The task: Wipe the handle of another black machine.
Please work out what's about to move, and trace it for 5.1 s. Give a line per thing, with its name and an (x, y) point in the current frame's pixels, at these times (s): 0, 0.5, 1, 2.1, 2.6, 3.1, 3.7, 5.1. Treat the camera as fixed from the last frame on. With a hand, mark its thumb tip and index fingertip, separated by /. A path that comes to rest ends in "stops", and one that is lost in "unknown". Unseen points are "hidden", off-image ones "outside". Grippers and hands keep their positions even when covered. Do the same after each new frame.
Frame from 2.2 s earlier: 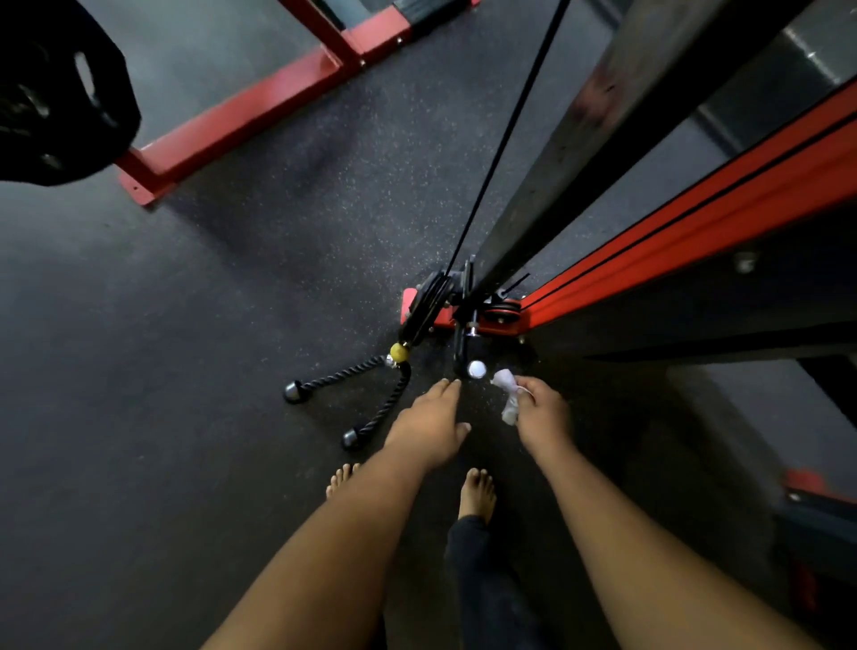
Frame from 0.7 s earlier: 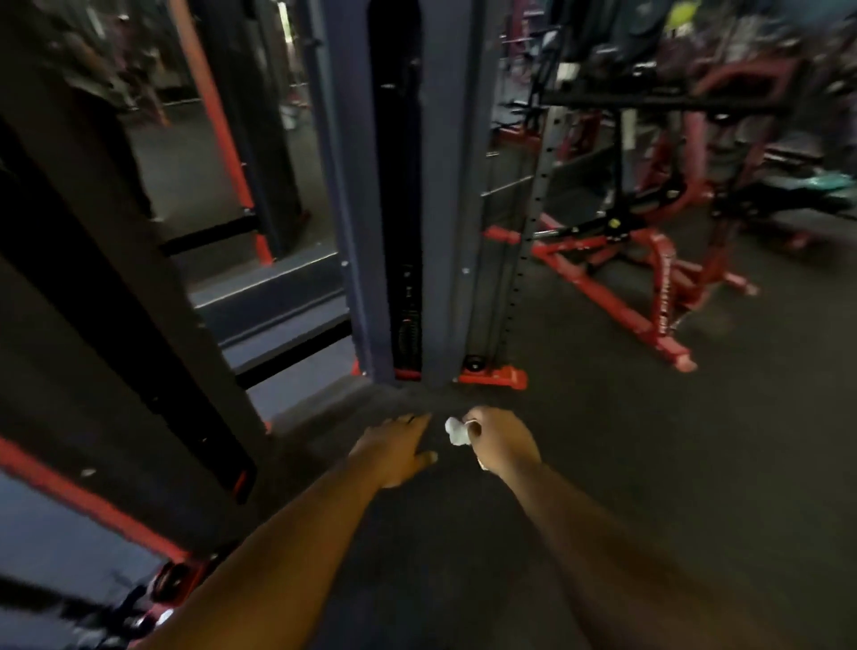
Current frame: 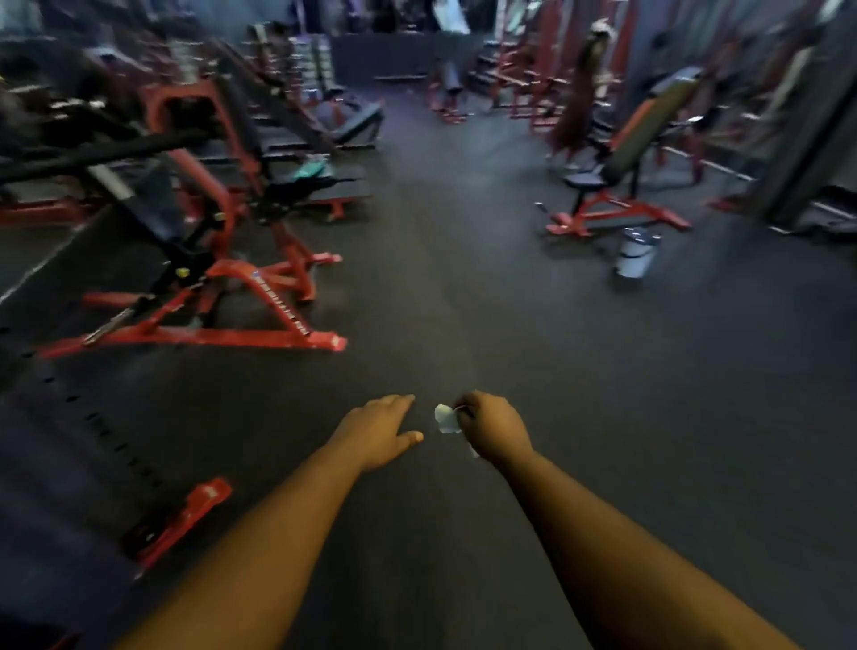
white cleaning wipe: (449, 420) (575, 369) (704, 315) (768, 234) (831, 217) outside outside outside
left hand: (421, 431)/(411, 389) (530, 367)/(541, 330) (671, 307)/(686, 273) (742, 230)/(754, 211) (806, 216)/(818, 199) (842, 191)/(849, 179) outside outside
right hand: (467, 412)/(455, 419) (599, 366)/(586, 367) (731, 311)/(716, 311) (790, 230)/(778, 233) (851, 214)/(842, 215) outside outside outside

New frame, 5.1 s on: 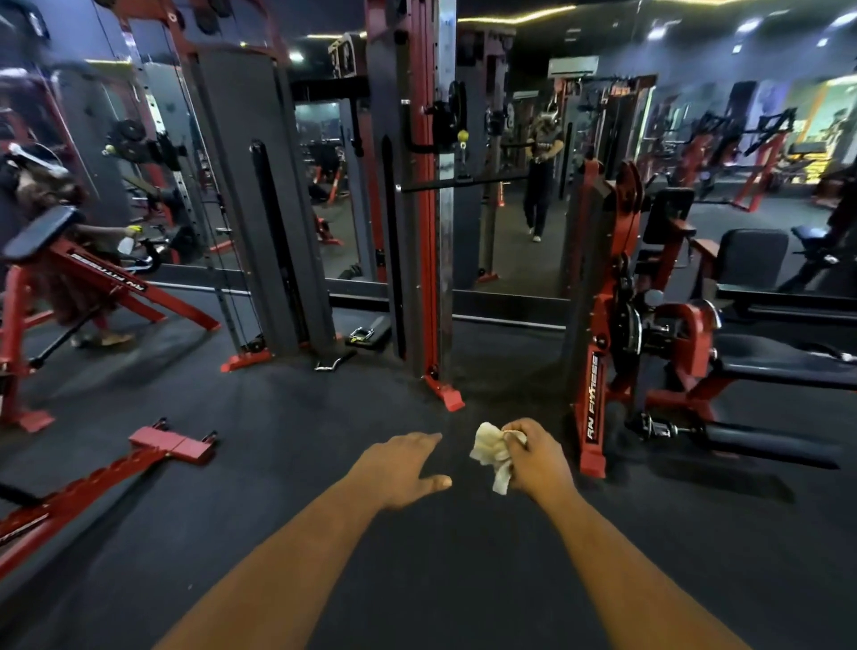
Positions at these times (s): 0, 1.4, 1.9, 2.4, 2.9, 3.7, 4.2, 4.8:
white cleaning wipe: (493, 452) (481, 223) (482, 194) (483, 165) (492, 173) (479, 172) stops
left hand: (450, 478)/(440, 427) (460, 230)/(455, 212) (458, 192)/(452, 176) (465, 182)/(456, 172) (468, 182)/(457, 178) (458, 193)/(468, 173) (456, 192)/(466, 174) (457, 196)/(466, 180)
right hand: (510, 436)/(503, 437) (487, 220)/(487, 218) (486, 194)/(484, 189) (487, 169)/(486, 162) (498, 185)/(492, 172) (480, 187)/(474, 175) stops

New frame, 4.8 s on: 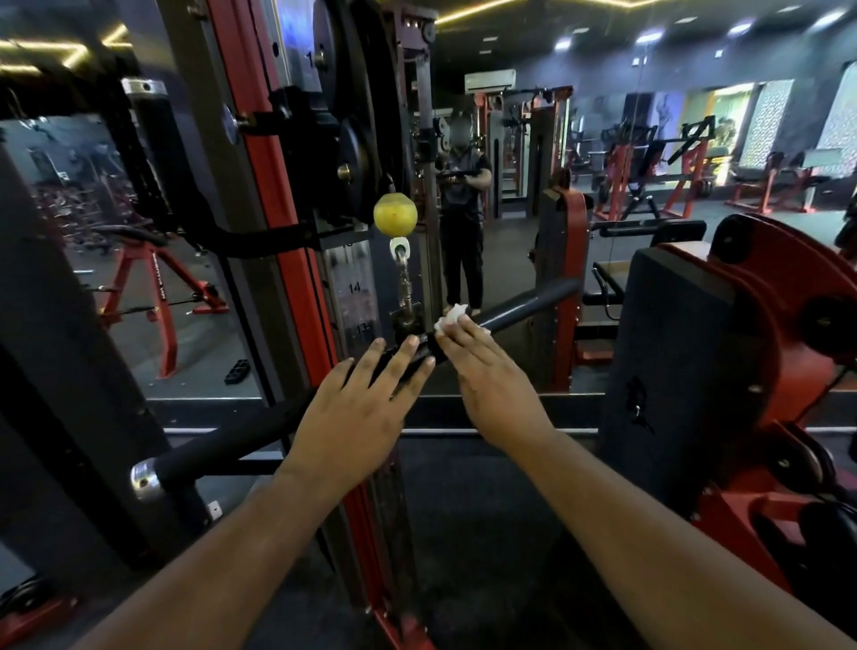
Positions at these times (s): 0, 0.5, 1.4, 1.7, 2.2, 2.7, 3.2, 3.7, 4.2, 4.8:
white cleaning wipe: (455, 319) (477, 313) (443, 323) (510, 294) (464, 316) (433, 332) (454, 338) (469, 334) (530, 286) (524, 280)
black straight bar handle: (415, 354) (413, 357) (402, 362) (406, 361) (408, 360) (402, 364) (396, 362) (395, 363) (405, 361) (407, 358)
left hand: (398, 409)/(421, 353) (374, 390)/(367, 345) (380, 381)/(336, 381) (378, 381)/(334, 383) (381, 381)/(337, 382) (383, 380)/(337, 387) (375, 385)/(331, 389) (370, 383)/(329, 387) (380, 383)/(337, 388) (388, 381)/(341, 388)
right hand: (463, 369)/(444, 328) (489, 359)/(465, 316) (465, 375)/(436, 332) (542, 331)/(520, 287) (492, 361)/(456, 321) (444, 379)/(420, 332) (485, 360)/(470, 316) (498, 349)/(480, 309) (519, 304)/(507, 280) (520, 298)/(508, 272)

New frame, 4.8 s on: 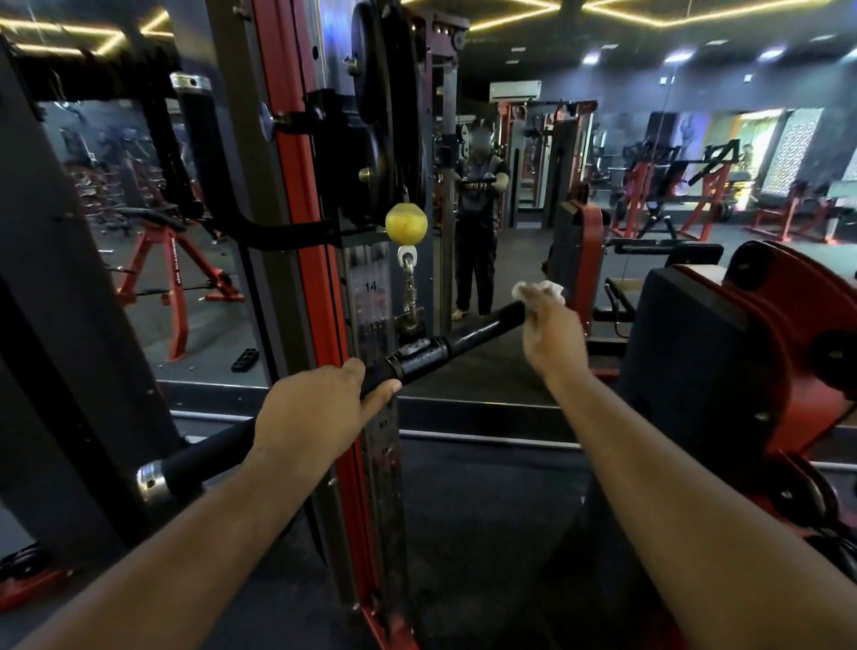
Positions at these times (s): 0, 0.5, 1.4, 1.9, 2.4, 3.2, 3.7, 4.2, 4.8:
white cleaning wipe: (538, 291) (520, 270) (537, 301) (552, 279) (418, 323) (513, 293) (452, 327) (430, 338) (523, 302)
black straight bar handle: (419, 358) (414, 359) (414, 359) (398, 365) (368, 361) (372, 367) (393, 366) (402, 364) (410, 364)
left hand: (400, 378)/(354, 382) (395, 379)/(350, 383) (397, 381)/(353, 387) (348, 397)/(290, 387) (326, 390)/(269, 398) (317, 397)/(280, 376) (364, 387)/(313, 381) (378, 386)/(329, 388) (388, 384)/(338, 396)
right hand: (533, 308)/(523, 282) (522, 304)/(514, 268) (529, 314)/(524, 296) (541, 314)/(541, 279) (429, 358)/(412, 322) (512, 311)/(507, 287) (476, 341)/(463, 308) (432, 379)/(420, 342) (512, 328)/(504, 306)

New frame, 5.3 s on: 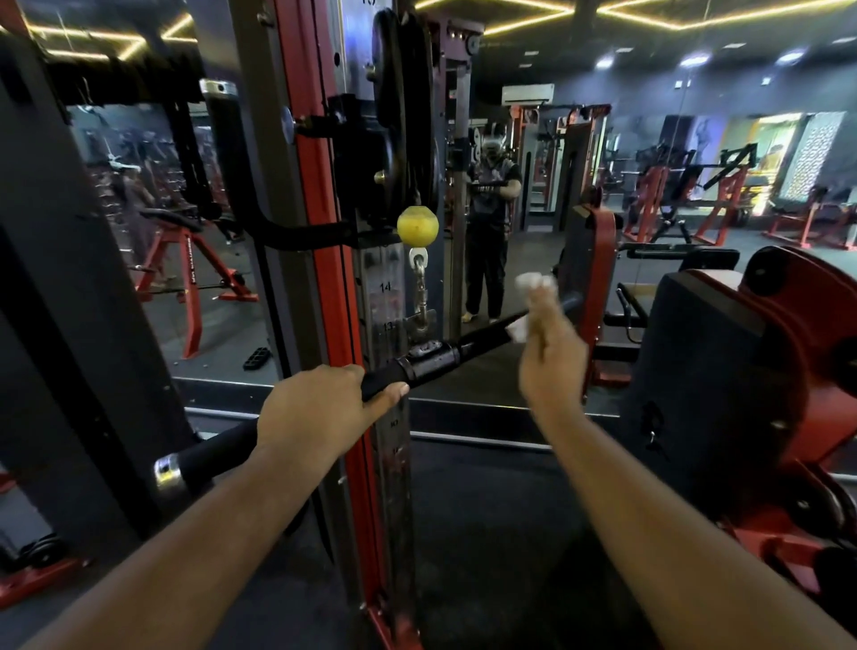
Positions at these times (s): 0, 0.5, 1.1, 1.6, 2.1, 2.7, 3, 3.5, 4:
white cleaning wipe: (530, 295) (461, 334) (463, 331) (452, 352) (487, 325) (546, 305) (481, 316) (566, 280) (396, 368)
left hand: (410, 384)/(357, 397) (411, 380)/(360, 397) (412, 377)/(362, 396) (414, 377)/(365, 397) (419, 378)/(370, 399) (415, 382)/(362, 402) (415, 382)/(366, 405) (417, 381)/(368, 401) (374, 396)/(358, 381)
right hand: (534, 322)/(534, 284) (450, 373)/(445, 339) (454, 368)/(446, 334) (463, 382)/(451, 343) (479, 357)/(473, 327) (550, 299)/(546, 293) (496, 331)/(488, 325) (557, 309)/(555, 285) (390, 410)/(372, 374)

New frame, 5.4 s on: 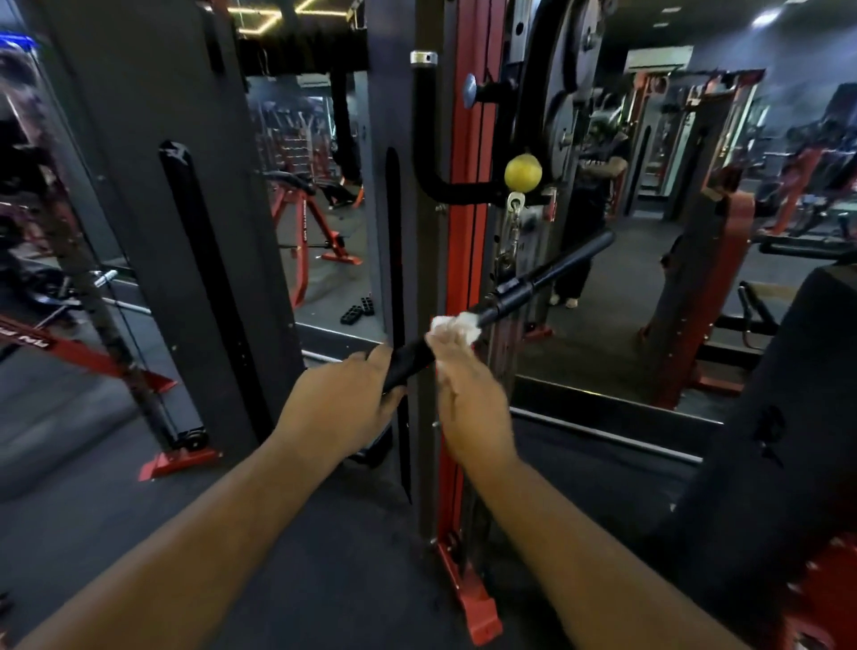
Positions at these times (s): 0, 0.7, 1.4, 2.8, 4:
white cleaning wipe: (455, 328) (418, 346) (489, 325) (511, 340) (474, 329)
black straight bar handle: (510, 296) (521, 302) (513, 302) (527, 302) (502, 297)
left hand: (405, 381)/(387, 350) (412, 398)/(381, 379) (417, 417)/(408, 347) (436, 424)/(429, 358) (399, 409)/(393, 356)
right hand: (439, 369)/(428, 338) (447, 358)/(420, 328) (517, 321)/(498, 290) (501, 350)/(506, 327) (467, 352)/(460, 322)

